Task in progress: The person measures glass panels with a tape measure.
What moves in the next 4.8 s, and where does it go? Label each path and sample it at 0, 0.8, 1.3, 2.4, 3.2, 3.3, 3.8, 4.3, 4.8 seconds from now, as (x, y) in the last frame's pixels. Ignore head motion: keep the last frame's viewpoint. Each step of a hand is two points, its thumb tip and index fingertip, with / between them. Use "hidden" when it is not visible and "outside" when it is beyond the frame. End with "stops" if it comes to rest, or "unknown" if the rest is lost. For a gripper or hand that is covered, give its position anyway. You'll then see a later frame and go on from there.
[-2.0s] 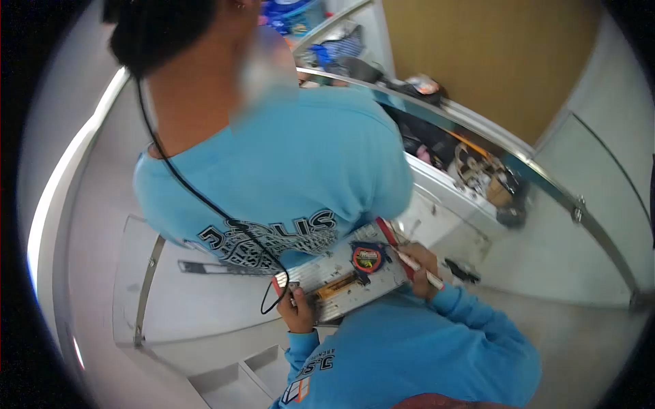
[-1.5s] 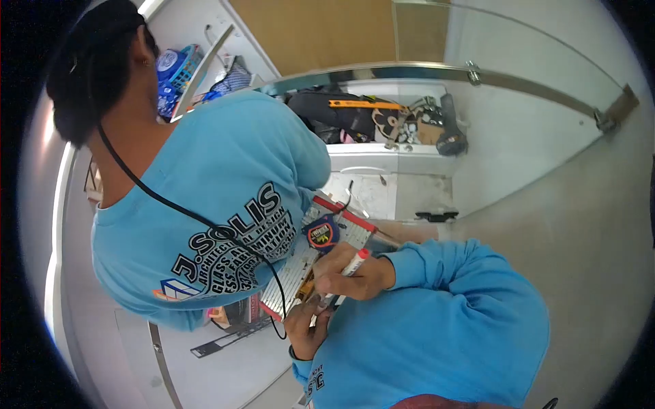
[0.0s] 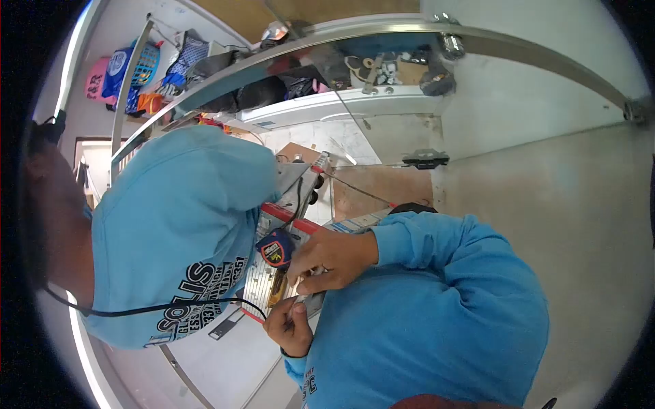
white marker with red end: (308, 280) (307, 266) (306, 258) (329, 312) (55, 149) (56, 149) (76, 134) (81, 134) (76, 128)
small translucent marker cap: (298, 299) (288, 287) (283, 279) (273, 357) hidden hidden hidden hidden hidden
left hand: (298, 302)/(293, 300) (293, 293)/(291, 290) (280, 287)/(276, 281) (297, 357)/(285, 345) (282, 318)/(288, 319) (280, 320)/(287, 319) (273, 321)/(283, 320) (272, 316)/(279, 315) (267, 318)/(280, 320)
right hand: (304, 290)/(299, 285) (296, 285)/(298, 281) (283, 270)/(282, 265) (288, 368)/(273, 369) (71, 137)/(86, 130) (73, 141)/(86, 140) (85, 136)/(93, 130) (84, 135)/(98, 136) (84, 134)/(95, 127)

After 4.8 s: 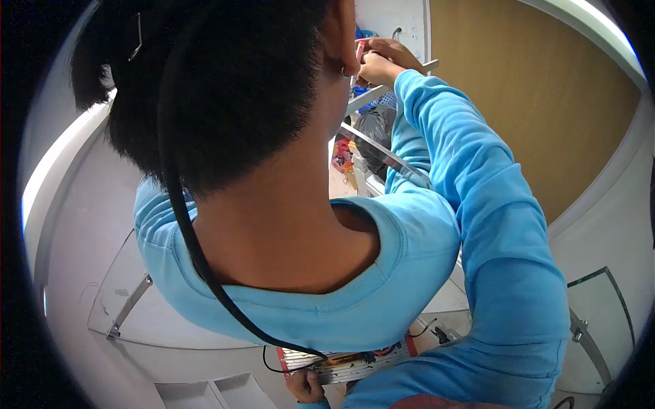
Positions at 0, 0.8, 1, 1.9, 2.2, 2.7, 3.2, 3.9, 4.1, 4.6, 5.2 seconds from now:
white marker with red end: (359, 55) (427, 207) (427, 207) (427, 207) (427, 207) (427, 207) (427, 207) (427, 207) (427, 207) hidden hidden
right hand: (344, 64)/(352, 75) outside unknown

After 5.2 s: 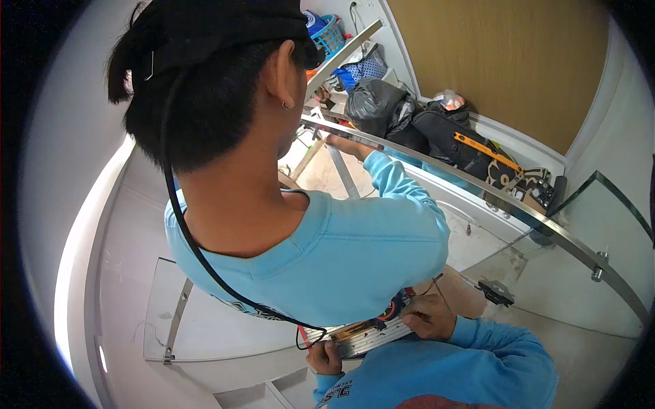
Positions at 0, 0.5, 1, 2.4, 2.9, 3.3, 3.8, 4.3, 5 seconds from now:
right hand: (404, 319)/(405, 317) (403, 319)/(406, 317) (404, 321)/(407, 319) (406, 321)/(408, 317) (406, 322)/(408, 318) (408, 319)/(408, 317) (409, 320)/(410, 317) (424, 325)/(425, 318) (428, 328)/(429, 298)

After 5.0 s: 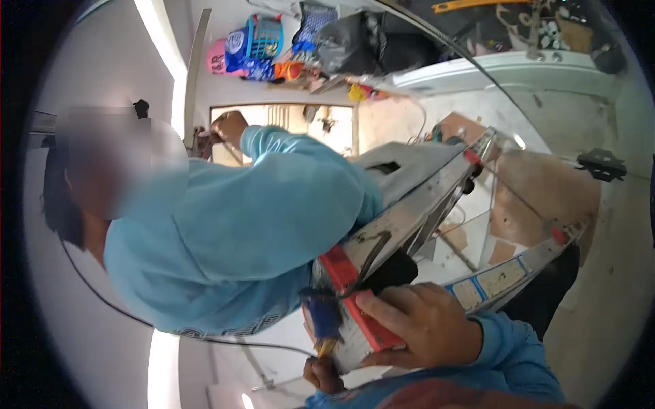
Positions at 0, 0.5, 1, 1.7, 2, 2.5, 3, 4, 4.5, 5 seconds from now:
left hand: (312, 363)/(327, 365) (315, 359)/(331, 361) (311, 368)/(324, 369) (319, 365)/(327, 365) (312, 365)/(324, 364) (313, 364)/(321, 366) (310, 364)/(316, 368) (305, 366)/(306, 369) stops
right hand: (370, 363)/(366, 298) (368, 368)/(367, 306) (352, 357)/(365, 301) (367, 352)/(368, 295) (377, 350)/(375, 291) (390, 352)/(393, 285) unknown

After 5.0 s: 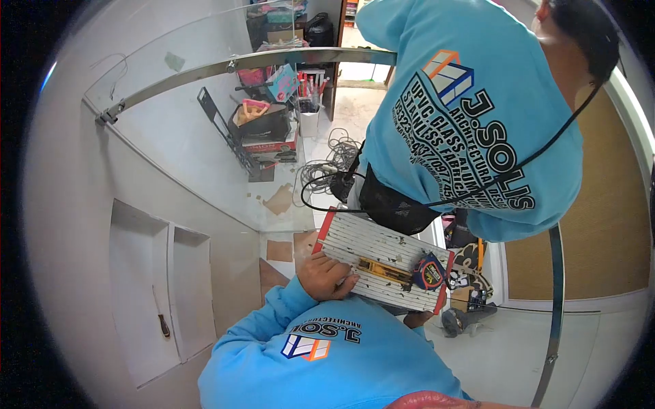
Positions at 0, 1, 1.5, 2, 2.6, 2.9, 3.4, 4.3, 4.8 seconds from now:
white marker with red end: hidden hidden hidden hidden hidden (511, 163) (511, 163) (599, 132) (516, 90)
small translucent marker cap: hidden hidden hidden hidden (597, 212) (577, 225) (571, 231) (556, 271) hidden
left hand: (355, 276)/(344, 272) (359, 271)/(352, 268) (346, 258)/(343, 253) (342, 259)/(333, 258) (599, 226)/(594, 203) (579, 236)/(575, 216) (571, 239)/(570, 225) (554, 277)/(558, 264) (306, 269)/(307, 279)

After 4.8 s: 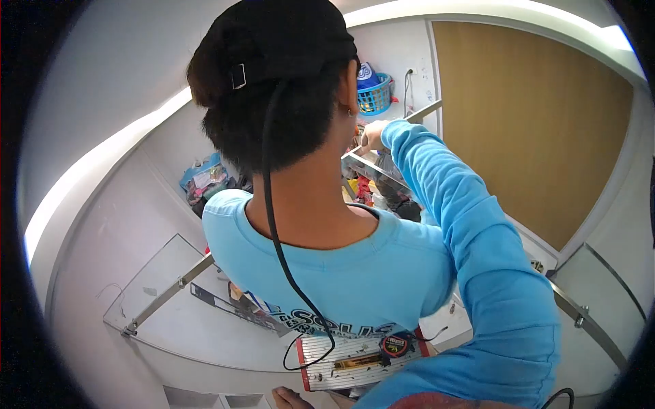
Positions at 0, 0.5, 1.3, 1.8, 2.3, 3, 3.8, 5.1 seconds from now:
white marker with red end: (356, 149) (355, 150) (353, 139) (354, 138) (355, 143) (351, 151) (368, 124) (368, 124)
right hand: (367, 153)/(366, 148) (370, 146)/(365, 149) (362, 135)/(366, 142) (364, 140)/(370, 150) (366, 143)/(372, 146) (368, 145)/(358, 148) (380, 119)/(378, 118) (405, 392)/(390, 389)

